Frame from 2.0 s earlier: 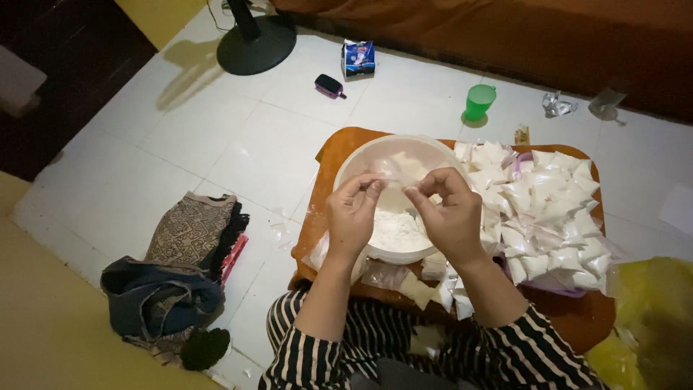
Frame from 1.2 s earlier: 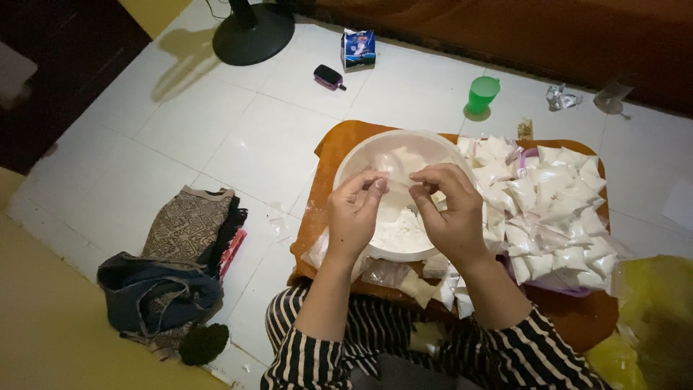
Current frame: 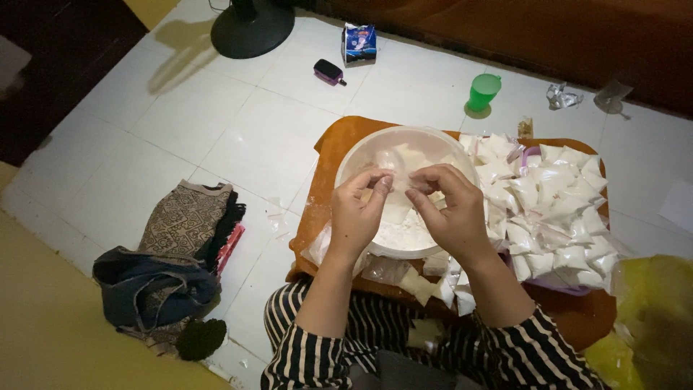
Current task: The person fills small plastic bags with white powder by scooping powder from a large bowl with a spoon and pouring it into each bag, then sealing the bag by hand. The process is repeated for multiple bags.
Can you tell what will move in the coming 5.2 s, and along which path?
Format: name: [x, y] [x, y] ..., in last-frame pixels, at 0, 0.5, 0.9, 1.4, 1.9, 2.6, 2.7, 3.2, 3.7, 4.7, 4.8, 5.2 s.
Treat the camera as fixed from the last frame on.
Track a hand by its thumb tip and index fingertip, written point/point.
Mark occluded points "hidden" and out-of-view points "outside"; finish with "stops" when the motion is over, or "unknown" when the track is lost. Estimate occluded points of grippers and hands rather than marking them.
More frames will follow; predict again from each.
small clear plastic bag: [398, 185] [396, 185] [395, 185] [401, 183] [399, 183] [395, 187] [396, 188] [404, 193] [410, 194] [372, 188] stops
left hand: [387, 176]/[394, 179] [389, 180]/[394, 175] [390, 183]/[395, 177] [419, 211]/[402, 162] [416, 209]/[401, 167] [411, 203]/[401, 164] [411, 203]/[401, 164] [417, 205]/[402, 171] [413, 206]/[405, 179] [392, 198]/[378, 184] stops
right hand: [409, 189]/[411, 177] [402, 195]/[398, 188] [407, 190]/[399, 173] [409, 189]/[423, 169] [411, 190]/[425, 174] [400, 199]/[411, 186] [399, 199]/[408, 191] [416, 185]/[414, 202] [420, 191]/[416, 208] [446, 201]/[441, 200] [451, 198]/[444, 202] [443, 190]/[437, 196]

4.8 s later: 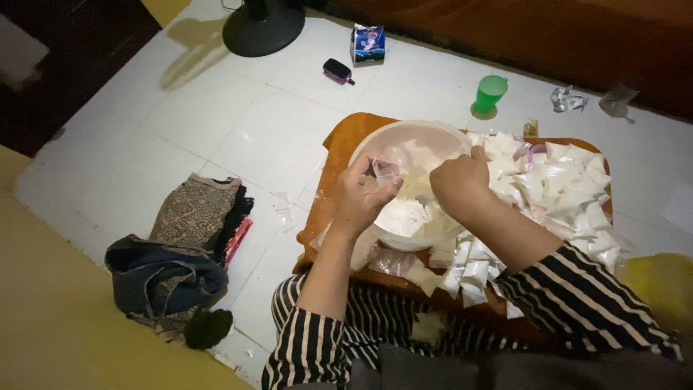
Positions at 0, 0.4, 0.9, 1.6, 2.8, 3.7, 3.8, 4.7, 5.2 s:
long metal spoon: hidden [426, 193] [428, 185] [439, 154] [494, 132] [435, 171] [434, 172] [485, 139] [446, 178]
left hand: [405, 181]/[391, 169] [403, 180]/[389, 168] [402, 177]/[387, 167] [405, 179]/[387, 165] [412, 188]/[401, 173] [418, 189]/[404, 167] [417, 189]/[403, 168] [408, 175]/[396, 161] [405, 176]/[386, 161]
right hand: [461, 188]/[454, 192] [453, 179]/[446, 186] [444, 171]/[440, 176] [459, 146]/[450, 142] [552, 112]/[551, 103] [454, 162]/[443, 164] [457, 169]/[446, 174] [540, 124]/[543, 143] [456, 163]/[456, 171]

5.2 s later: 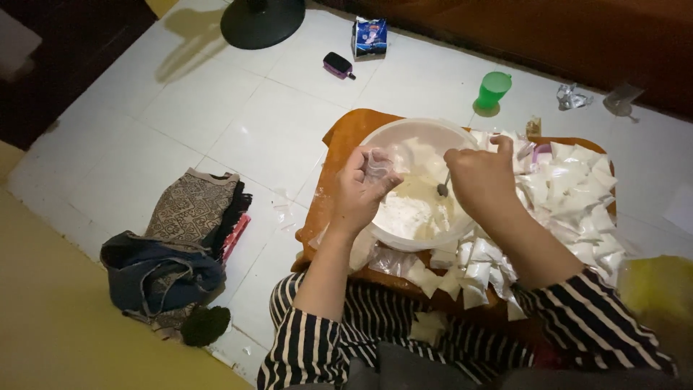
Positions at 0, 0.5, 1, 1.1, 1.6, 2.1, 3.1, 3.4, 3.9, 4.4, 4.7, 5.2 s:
small clear plastic bag: [378, 166] [381, 167] [383, 168] [382, 168] [385, 167] [384, 166] [388, 166] [391, 168] [394, 169] [393, 168] [389, 168] [383, 166]
long metal spoon: [447, 177] [443, 174] [477, 151] [469, 154] [442, 166] [451, 144] [485, 129] [495, 125] [477, 129] [428, 167] [430, 161] [476, 130]
left hand: [406, 175]/[386, 158] [411, 177]/[390, 159] [406, 176]/[390, 159] [412, 176]/[390, 158] [414, 177]/[393, 159] [413, 177]/[392, 158] [415, 178]/[397, 159] [417, 178]/[394, 162] [418, 182]/[395, 160] [419, 181]/[402, 162] [417, 180]/[398, 161] [407, 166]/[392, 162]
right hand: [457, 161]/[457, 170] [458, 161]/[455, 162] [514, 138]/[512, 128] [490, 140]/[486, 140] [458, 154]/[454, 155] [486, 130]/[482, 126] [537, 120]/[535, 112] [553, 109]/[552, 101] [521, 108]/[520, 100] [440, 158]/[430, 148] [453, 151]/[447, 158] [523, 106]/[515, 111]

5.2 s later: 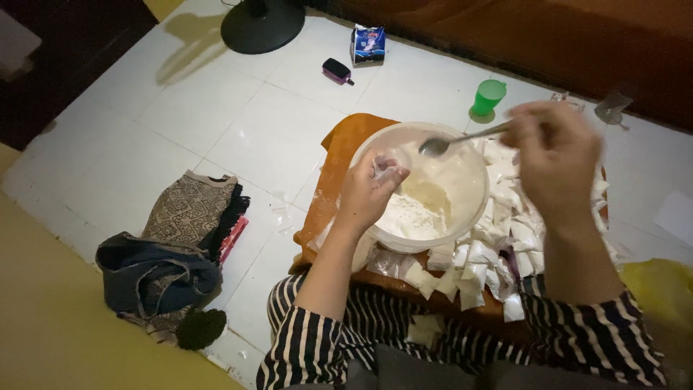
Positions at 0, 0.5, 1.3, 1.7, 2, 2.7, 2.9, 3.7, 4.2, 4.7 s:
small clear plastic bag: [384, 169] [376, 168] [386, 171] [399, 170] [398, 172] [405, 178] [405, 179] [395, 175] stops
long metal spoon: [476, 135] [415, 193] [474, 144] [497, 140] [495, 141] [481, 144] [470, 150] [451, 164] [480, 157] [424, 197]
left hand: [408, 170]/[393, 165] [404, 170]/[390, 168] [408, 173]/[393, 162] [420, 185]/[400, 171] [420, 184]/[399, 173] [421, 187]/[398, 174] [421, 188]/[398, 176] [416, 181]/[398, 166] [408, 173]/[391, 158] [414, 172]/[400, 166]
right hand: [522, 112]/[515, 117] [426, 178]/[422, 176] [516, 135]/[511, 125] [552, 128]/[547, 120] [547, 129]/[544, 121] [533, 124]/[531, 116] [521, 132]/[516, 122] [492, 153]/[490, 161] [526, 139]/[520, 134] [435, 177]/[428, 180]

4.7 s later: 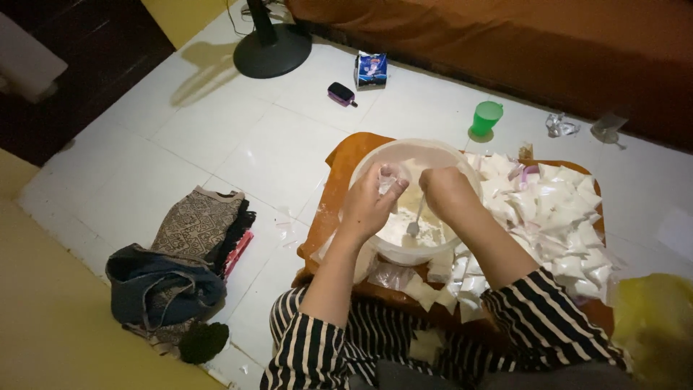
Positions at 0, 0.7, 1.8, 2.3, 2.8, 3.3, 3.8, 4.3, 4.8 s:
long metal spoon: [420, 208] [418, 219] [423, 172] [481, 148] [486, 150] [476, 152] [446, 167] [432, 174] [459, 156]
left hand: [408, 181]/[395, 177] [408, 182]/[397, 180] [413, 184]/[394, 183] [411, 193]/[393, 178] [411, 194]/[389, 192] [413, 197]/[390, 192] [414, 197]/[391, 189] [409, 191]/[393, 178] [401, 177]/[390, 177]
right hand: [431, 188]/[423, 191] [424, 208]/[420, 202] [441, 162]/[438, 156] [523, 136]/[523, 127] [525, 141]/[526, 131] [520, 139]/[521, 128] [474, 153]/[472, 146] [460, 171]/[451, 178] [493, 143]/[489, 148]

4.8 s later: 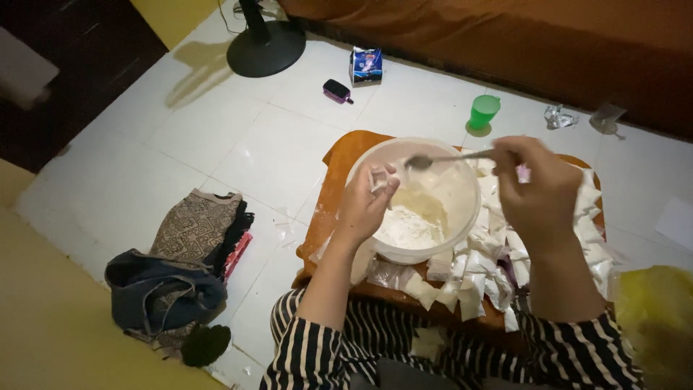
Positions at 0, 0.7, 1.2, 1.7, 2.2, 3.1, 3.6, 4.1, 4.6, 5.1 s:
small clear plastic bag: [379, 180] [385, 184] [386, 182] [389, 182] [398, 187] [397, 190] [391, 189] [388, 182] [400, 197] [399, 193]
long metal spoon: [460, 157] [408, 204] [411, 189] [468, 150] [487, 150] [443, 178] [435, 182] [457, 177] [403, 222] [407, 225]
left hand: [401, 179]/[389, 179] [408, 183]/[390, 182] [407, 183]/[389, 182] [408, 190]/[390, 181] [415, 200]/[389, 193] [415, 202]/[392, 191] [409, 197]/[392, 184] [401, 189]/[388, 182] [403, 207]/[390, 193] [401, 211]/[389, 195]
right hand: [496, 144]/[491, 149] [420, 206]/[414, 193] [428, 181]/[421, 175] [515, 141]/[512, 134] [536, 140]/[532, 132] [469, 161]/[466, 160] [465, 181]/[457, 183] [491, 167]/[483, 164] [416, 202]/[405, 191] [418, 207]/[407, 199]

